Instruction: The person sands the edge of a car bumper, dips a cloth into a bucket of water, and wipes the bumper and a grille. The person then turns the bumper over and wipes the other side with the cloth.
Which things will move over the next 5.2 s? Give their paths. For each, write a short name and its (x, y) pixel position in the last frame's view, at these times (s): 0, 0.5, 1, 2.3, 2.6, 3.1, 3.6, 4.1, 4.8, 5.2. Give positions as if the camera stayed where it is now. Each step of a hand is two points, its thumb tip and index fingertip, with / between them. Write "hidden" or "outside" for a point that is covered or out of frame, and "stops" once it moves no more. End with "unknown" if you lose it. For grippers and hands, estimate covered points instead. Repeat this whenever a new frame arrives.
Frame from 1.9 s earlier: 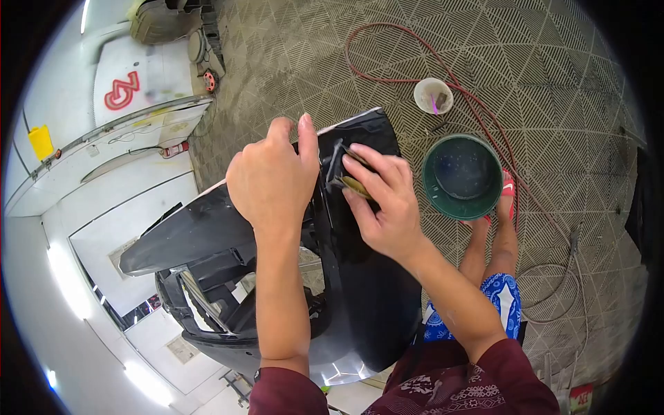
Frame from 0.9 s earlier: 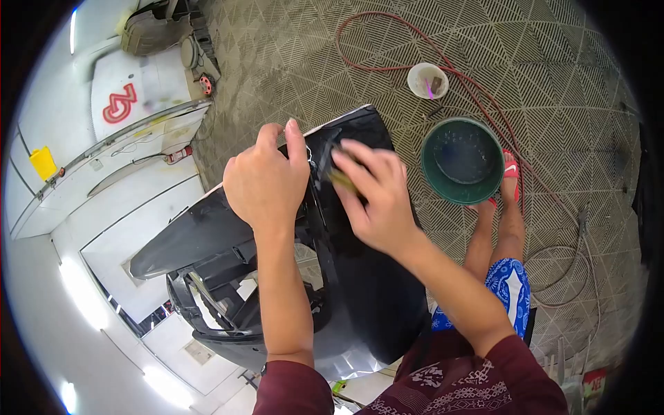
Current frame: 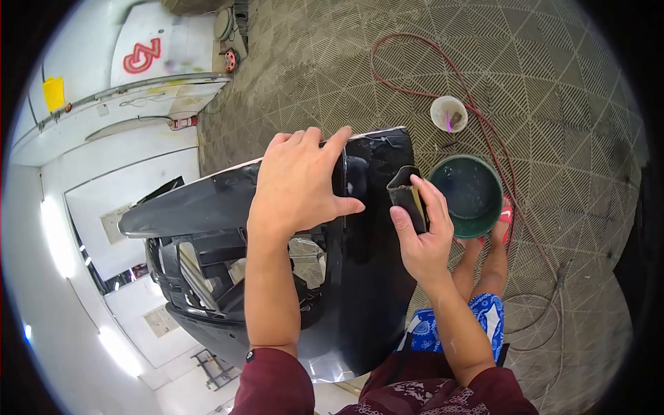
black sandpaper-wrapped sanding block: (408, 198) (386, 207) (408, 205) (484, 216) (503, 230) (483, 219) (467, 202) (467, 201) (447, 121) (446, 108)
left hand: (353, 195)/(347, 124) (331, 146)/(333, 135) (347, 187)/(336, 138) (344, 194)/(311, 114) (334, 230)/(316, 184) (469, 281)/(466, 269) (478, 256)/(477, 256) (463, 185)/(450, 179) (467, 212)/(467, 213) (463, 225)/(455, 220)
right hand: (394, 208)/(413, 176) (368, 228)/(371, 197) (382, 224)/(391, 194) (476, 220)/(481, 203) (496, 229)/(501, 216) (479, 212)/(482, 199) (466, 198)/(469, 186) (474, 189)/(468, 176) (446, 124)/(451, 111) (480, 185)/(474, 188)

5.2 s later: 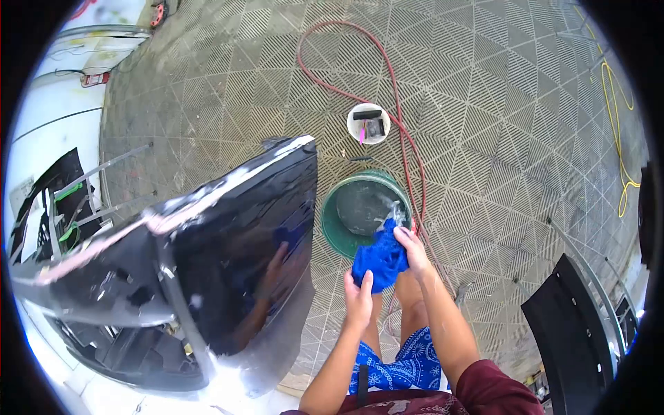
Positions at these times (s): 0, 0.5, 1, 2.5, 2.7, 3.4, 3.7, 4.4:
blue cloth: (380, 259) (381, 268) (375, 287) (368, 336) (371, 340) (429, 310) (412, 315) outside
left hand: (368, 269)/(359, 259) (372, 281)/(371, 265) (359, 279)/(378, 278) (390, 332)/(381, 322) (411, 369)/(397, 362) (457, 315)/(455, 313) (408, 326)/(415, 316) outside
right hand: (395, 226)/(386, 224) (393, 258)/(393, 246) (365, 284)/(372, 289) (346, 329)/(325, 324) (373, 317)/(370, 324) (384, 307)/(399, 305) (432, 287)/(430, 296) (385, 414)/(386, 411)

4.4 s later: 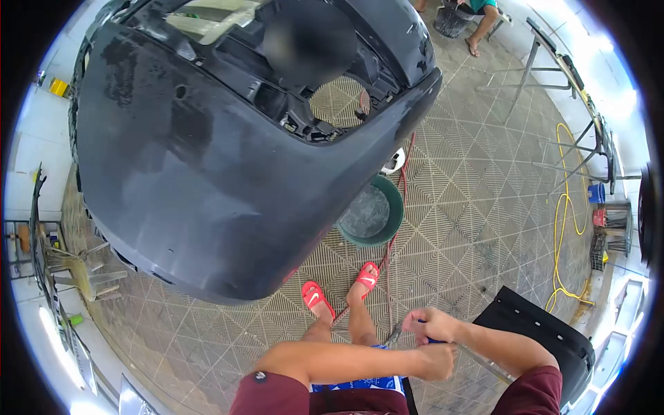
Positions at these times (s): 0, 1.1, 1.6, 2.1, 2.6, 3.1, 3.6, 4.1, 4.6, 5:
blue cloth: (436, 341) outside (447, 344) (468, 336) (513, 343) hidden outside outside outside outside
left hand: (437, 369)/(437, 362) outside (449, 371)/(443, 366) (454, 332)/(428, 321) (445, 331)/(419, 334) unknown
right hand: (407, 325)/(403, 328) outside (462, 319)/(462, 312) (503, 330)/(511, 320) (589, 315)/(583, 311) unknown

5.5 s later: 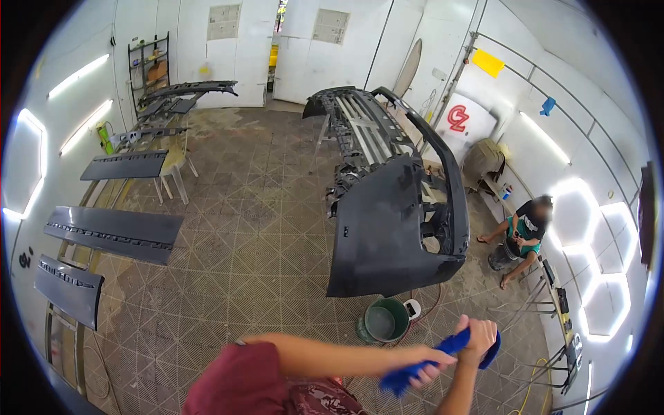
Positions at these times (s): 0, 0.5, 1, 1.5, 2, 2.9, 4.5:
blue cloth: (444, 351) (272, 351) (249, 305) (263, 261) (278, 301) (237, 321) (359, 334)
left hand: (449, 353)/(435, 363) (292, 312)/(293, 302) (296, 278)/(299, 285) (254, 251)/(276, 264) (257, 309)/(249, 302) (253, 334)/(257, 332) (344, 345)/(335, 337)
right hand: (457, 319)/(462, 331) (259, 327)/(269, 339) (250, 277)/(250, 278) (273, 278)/(278, 276) (288, 307)/(298, 307) (245, 275)/(239, 292) (354, 340)/(362, 335)

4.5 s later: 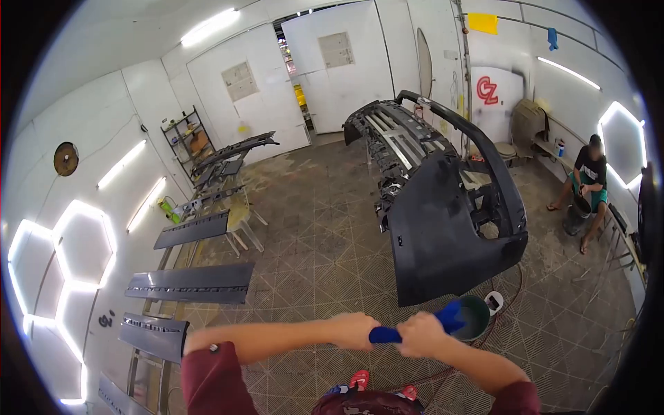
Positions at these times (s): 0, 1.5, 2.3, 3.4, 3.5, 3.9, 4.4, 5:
blue cloth: (399, 332) (396, 269) (300, 317) (401, 341) (334, 352) (337, 342) (408, 343) (493, 364)
left hand: (381, 343)/(373, 336) (356, 312)/(357, 311) (353, 289)/(355, 299) (360, 307)/(355, 301) (363, 305)/(358, 297) (366, 305)/(362, 310) (405, 318)/(418, 325) (435, 362)/(431, 362)
right hand: (399, 339)/(406, 333) (374, 269)/(387, 273) (310, 281)/(312, 291) (370, 327)/(377, 330) (339, 323)/(347, 334) (345, 307)/(351, 317) (425, 319)/(430, 320) (485, 345)/(490, 339)

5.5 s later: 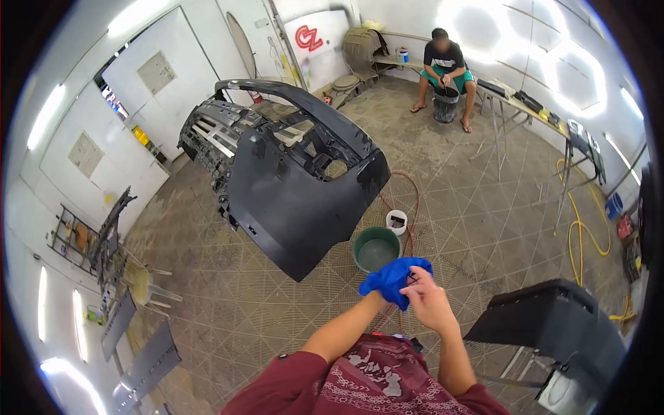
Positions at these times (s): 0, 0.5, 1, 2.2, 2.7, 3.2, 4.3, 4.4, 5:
blue cloth: (395, 279) (364, 216) (334, 158) (344, 159) (329, 149) stops
left hand: (414, 276)/(423, 270) (390, 217)/(387, 205) (349, 144)/(342, 141) (351, 140)/(343, 139) (336, 132)/(328, 131) (330, 133)/(322, 132) (323, 139)/(322, 138) stops
right hand: (410, 290)/(414, 269) (396, 228)/(396, 219) (366, 191)/(366, 185) (354, 123)/(360, 135) stops

